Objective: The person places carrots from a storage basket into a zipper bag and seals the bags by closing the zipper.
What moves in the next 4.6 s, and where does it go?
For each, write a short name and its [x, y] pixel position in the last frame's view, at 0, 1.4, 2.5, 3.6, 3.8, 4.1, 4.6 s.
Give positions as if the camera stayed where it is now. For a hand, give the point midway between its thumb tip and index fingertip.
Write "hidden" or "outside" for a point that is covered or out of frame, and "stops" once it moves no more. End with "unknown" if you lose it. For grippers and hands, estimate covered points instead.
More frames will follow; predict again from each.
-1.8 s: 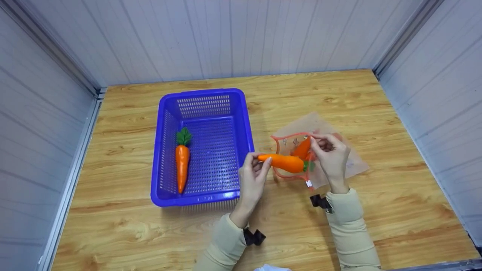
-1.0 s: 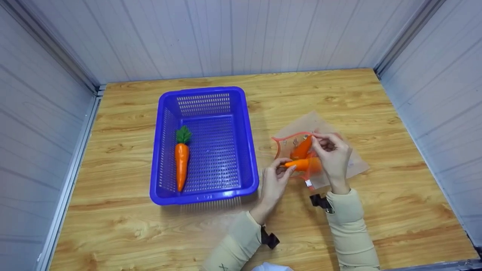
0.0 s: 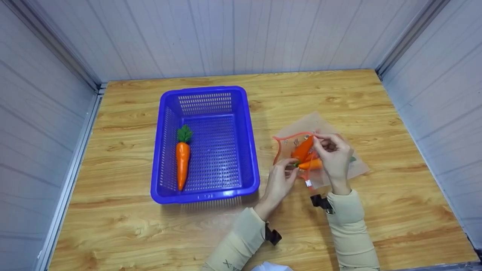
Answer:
orange carrot with green leaves: [183, 160] [183, 160] [182, 157] [194, 154] [193, 153] [194, 152] [201, 143]
left hand: [296, 163] [213, 154] [188, 164] [185, 163] [185, 165] [186, 164] [194, 157]

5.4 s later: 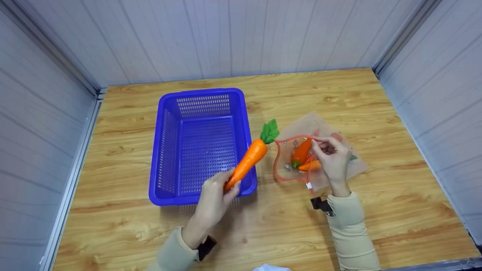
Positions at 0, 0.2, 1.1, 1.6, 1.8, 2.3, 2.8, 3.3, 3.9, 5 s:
orange carrot with green leaves: [249, 160] [260, 165] [283, 171] [294, 162] [299, 159] [305, 151] [307, 149] [307, 155] stops
left hand: [235, 175] [245, 179] [269, 184] [282, 177] [289, 171] [298, 158] [299, 149] [297, 153] [288, 150] [280, 148]

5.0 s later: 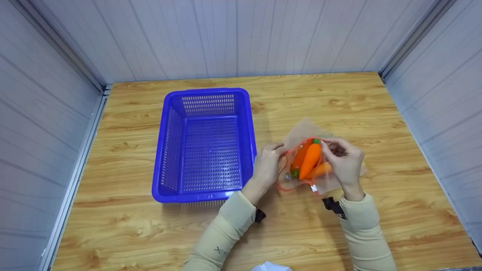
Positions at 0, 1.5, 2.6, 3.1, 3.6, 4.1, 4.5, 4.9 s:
translucent cartoon zipper bag with orange seal: [318, 157] [311, 149] [308, 144] [310, 147] [303, 147] [302, 150] [292, 152] [292, 151]
left hand: [284, 149] [281, 117] [276, 108] [262, 107] [245, 106] [290, 115] [332, 136] [338, 139]
right hand: [320, 141] [357, 154] [339, 172] [365, 154] [356, 142] [346, 141] [336, 143] [332, 145]

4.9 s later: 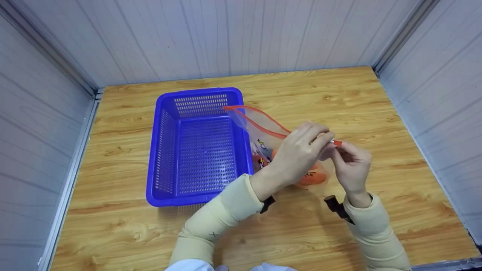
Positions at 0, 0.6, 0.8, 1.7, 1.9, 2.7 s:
translucent cartoon zipper bag with orange seal: [285, 151] [287, 153] [291, 153] [303, 153] [305, 151] [303, 145]
left hand: [330, 137] [321, 139] [313, 135] [258, 118] [249, 116] [247, 114]
right hand: [324, 143] [325, 144] [330, 144] [359, 139] [363, 137] [358, 125]

